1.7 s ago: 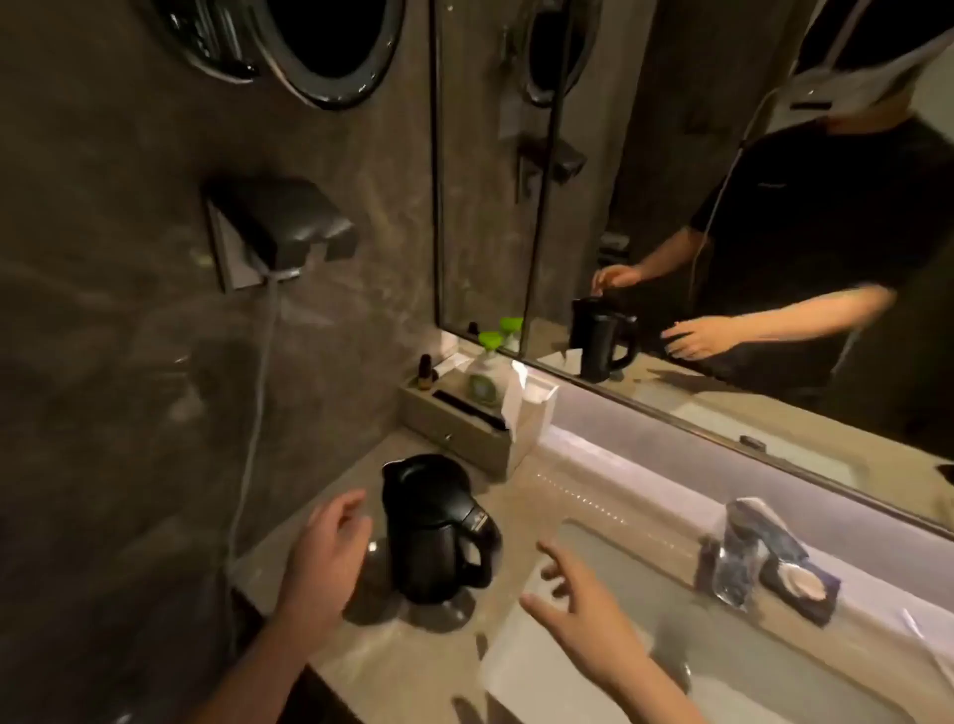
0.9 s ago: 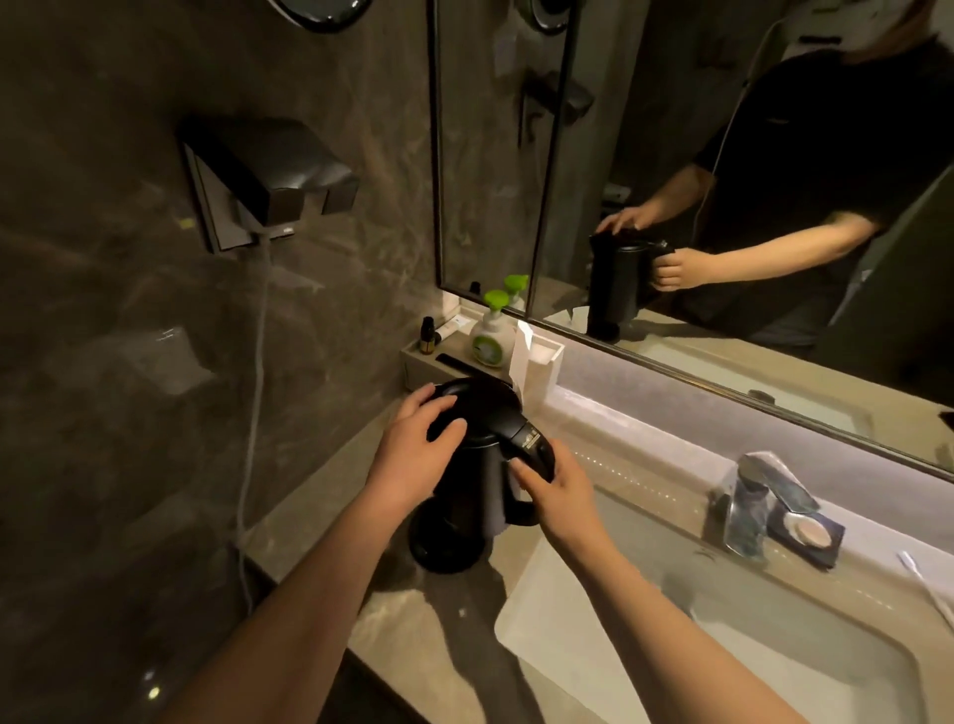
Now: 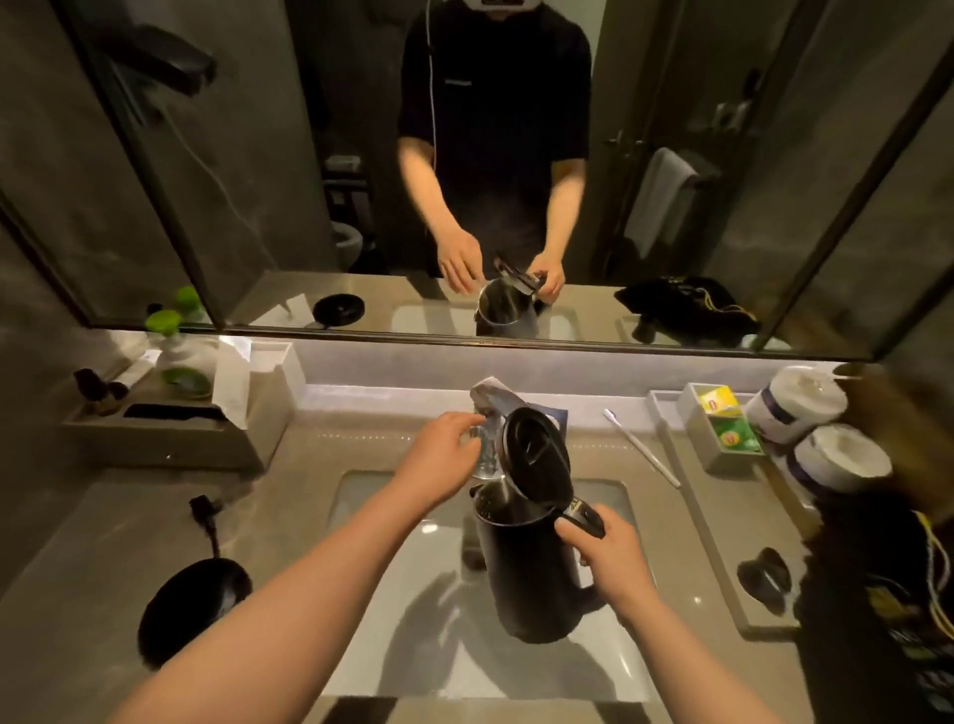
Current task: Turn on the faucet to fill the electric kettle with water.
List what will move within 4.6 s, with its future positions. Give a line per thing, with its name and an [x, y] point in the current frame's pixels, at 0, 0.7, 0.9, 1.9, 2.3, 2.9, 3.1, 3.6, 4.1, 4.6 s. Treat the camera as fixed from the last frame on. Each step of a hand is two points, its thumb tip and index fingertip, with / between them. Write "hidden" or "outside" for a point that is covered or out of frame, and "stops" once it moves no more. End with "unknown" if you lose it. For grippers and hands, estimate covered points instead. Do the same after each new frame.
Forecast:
black electric kettle: [529, 552] [521, 546] [515, 539] [507, 535] stops
left hand: [477, 436]/[484, 415] [513, 421]/[512, 394] [511, 416]/[511, 396] [487, 420]/[500, 391] stops
right hand: [557, 524]/[564, 525] [556, 525]/[561, 529] [550, 516]/[554, 522] [540, 506]/[545, 512] stops

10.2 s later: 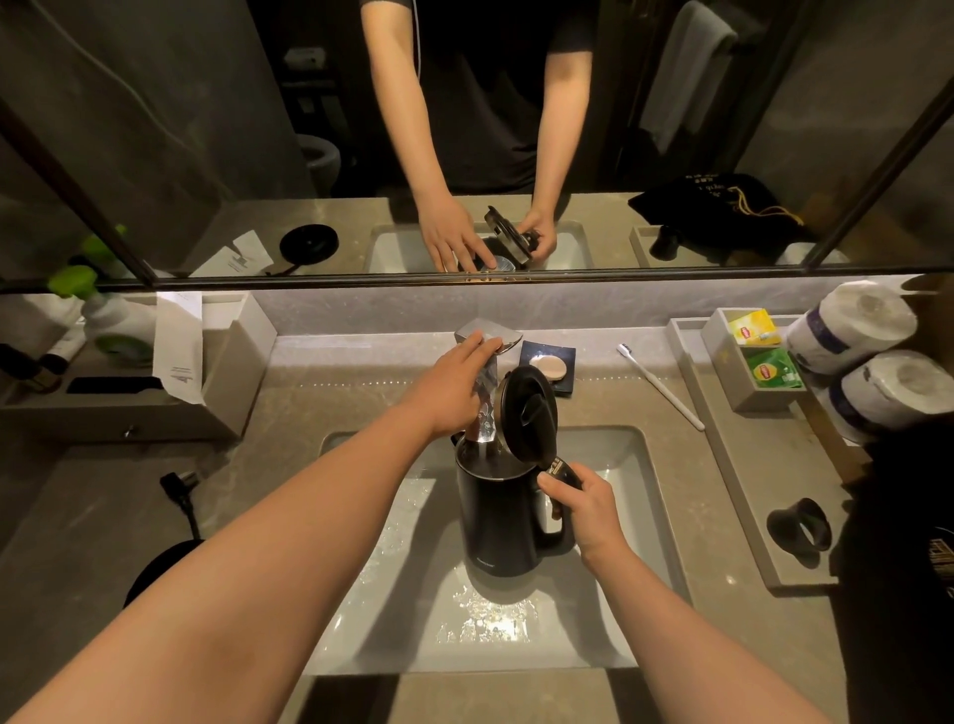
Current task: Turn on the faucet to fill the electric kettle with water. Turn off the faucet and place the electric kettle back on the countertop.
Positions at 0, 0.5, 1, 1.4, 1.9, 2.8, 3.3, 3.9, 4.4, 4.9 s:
black electric kettle: [502, 505] [504, 503] [499, 506] [502, 507] [501, 506] [500, 504] [519, 513] [596, 517] [586, 514] [424, 532]
left hand: [474, 393]/[496, 334] [471, 384]/[493, 331] [477, 384]/[495, 332] [472, 385]/[496, 335] [471, 387]/[496, 335] [468, 389]/[502, 342] [519, 373]/[521, 348] [551, 428]/[566, 404] [526, 432]/[540, 400] [324, 459]/[363, 441]
right hand: [541, 476]/[543, 483] [540, 477]/[544, 482] [535, 480]/[541, 484] [539, 487]/[544, 489] [540, 486]/[544, 487] [538, 486]/[543, 485] [559, 499]/[566, 500] [658, 524]/[654, 519] [682, 503]/[664, 489] [515, 505]/[515, 487]

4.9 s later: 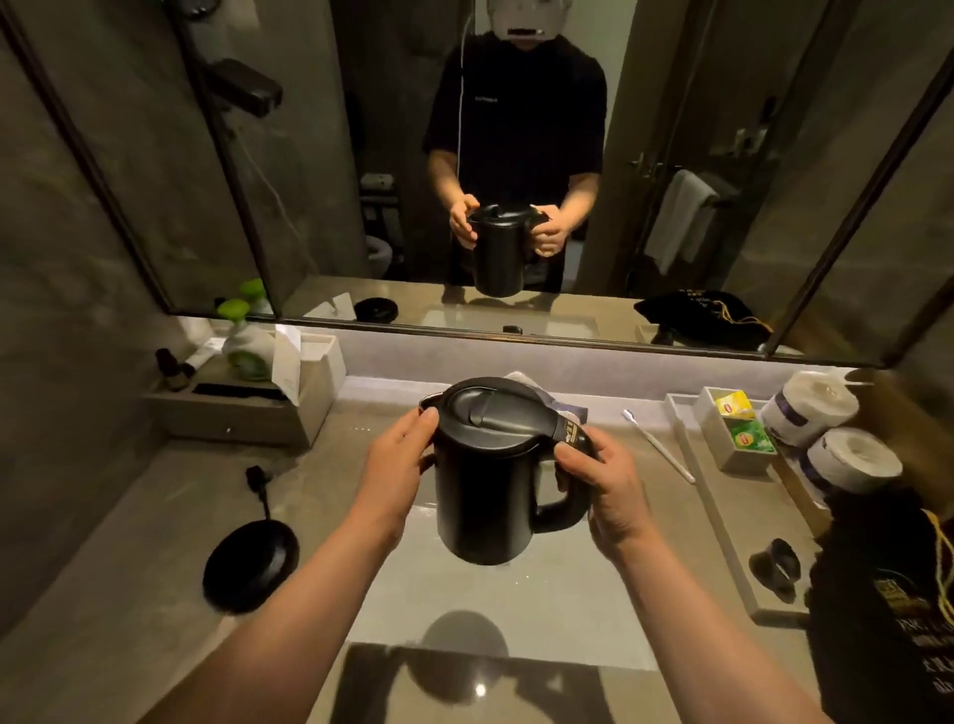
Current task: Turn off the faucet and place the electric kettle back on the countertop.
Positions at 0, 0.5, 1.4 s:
black electric kettle: [490, 469] [260, 504] [209, 524]
left hand: [432, 413]/[456, 406] [188, 479]/[210, 459] [144, 511]/[156, 486]
right hand: [553, 452]/[553, 445] [322, 481]/[324, 472] [268, 497]/[264, 484]

